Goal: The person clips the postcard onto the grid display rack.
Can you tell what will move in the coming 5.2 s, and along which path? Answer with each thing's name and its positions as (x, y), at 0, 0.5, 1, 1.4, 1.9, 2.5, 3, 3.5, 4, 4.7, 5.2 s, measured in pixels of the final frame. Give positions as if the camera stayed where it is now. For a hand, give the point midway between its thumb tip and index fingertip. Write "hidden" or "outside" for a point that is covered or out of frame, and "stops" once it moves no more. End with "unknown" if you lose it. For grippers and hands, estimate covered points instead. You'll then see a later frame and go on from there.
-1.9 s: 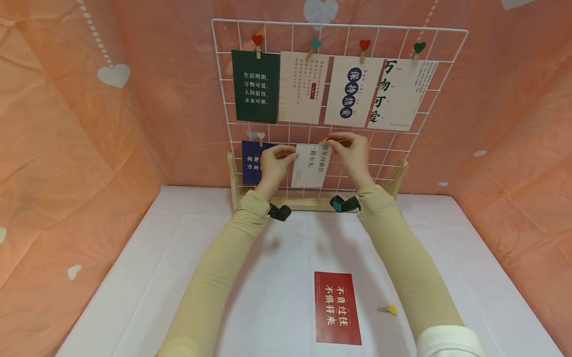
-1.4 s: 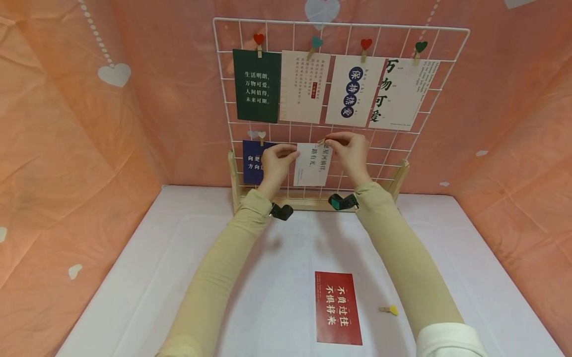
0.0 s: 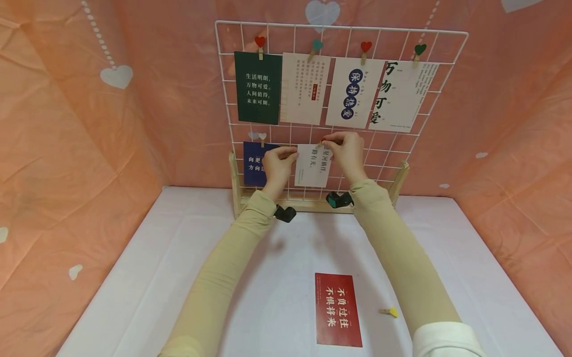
left hand: (295, 150) (294, 150) (294, 150) (293, 151) (293, 152) (292, 157) (293, 176) (296, 192) (299, 211) (302, 233) (305, 243)
right hand: (320, 138) (321, 139) (321, 139) (321, 139) (323, 140) (333, 144) (343, 159) (350, 173) (356, 194) (373, 222) (381, 240)

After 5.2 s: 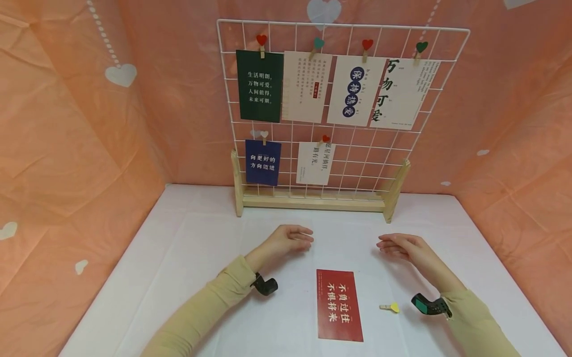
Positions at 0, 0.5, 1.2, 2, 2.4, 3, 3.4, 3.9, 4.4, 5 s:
left hand: (307, 239) (311, 247) (315, 254) (317, 258) (318, 266) (319, 273) stops
right hand: (382, 237) (388, 247) (395, 273) (395, 286) (395, 289) (395, 290) (395, 293) (394, 297) (393, 301) (390, 304)

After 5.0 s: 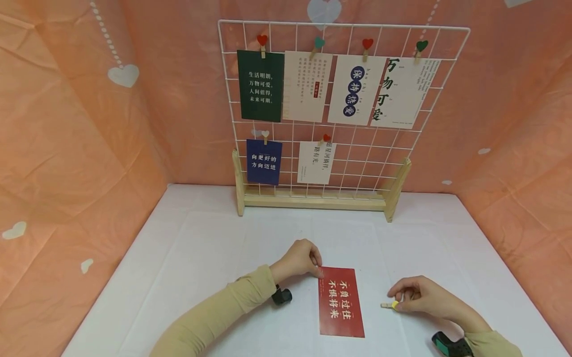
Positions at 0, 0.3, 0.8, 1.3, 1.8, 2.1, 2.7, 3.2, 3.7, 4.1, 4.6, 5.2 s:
red postcard with white text: (341, 301) (340, 301) (340, 300) (340, 292) (337, 280) (336, 278) (331, 266) (333, 246) (332, 229) (337, 219) (341, 210) (351, 187)
yellow heart clothespin: (391, 305) (390, 305) (390, 303) (391, 287) (384, 272) (382, 268) (381, 256) (382, 234) (381, 211) (374, 201) (370, 187) (375, 162)
left hand: (318, 272) (319, 272) (318, 271) (317, 266) (315, 256) (316, 252) (313, 242) (310, 225) (311, 209) (318, 201) (323, 192) (334, 169)
right hand: (391, 303) (391, 305) (391, 303) (392, 287) (384, 271) (382, 266) (380, 255) (381, 235) (380, 210) (371, 199) (370, 186) (376, 161)

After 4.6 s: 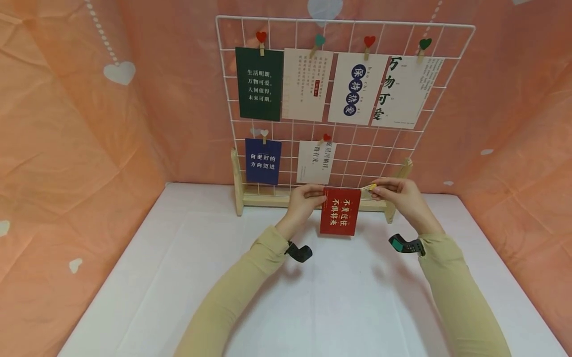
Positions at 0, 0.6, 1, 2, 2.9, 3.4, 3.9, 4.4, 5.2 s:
red postcard with white text: (341, 211) (351, 187) (353, 179) (357, 169) stops
yellow heart clothespin: (370, 187) (376, 163) (382, 152) (377, 143) (375, 142) (373, 143) stops
left hand: (323, 193) (334, 169) (338, 161) (341, 154) (342, 150) stops
right hand: (370, 186) (376, 161) (383, 149) (379, 138) (379, 137) (377, 139) (375, 138) stops

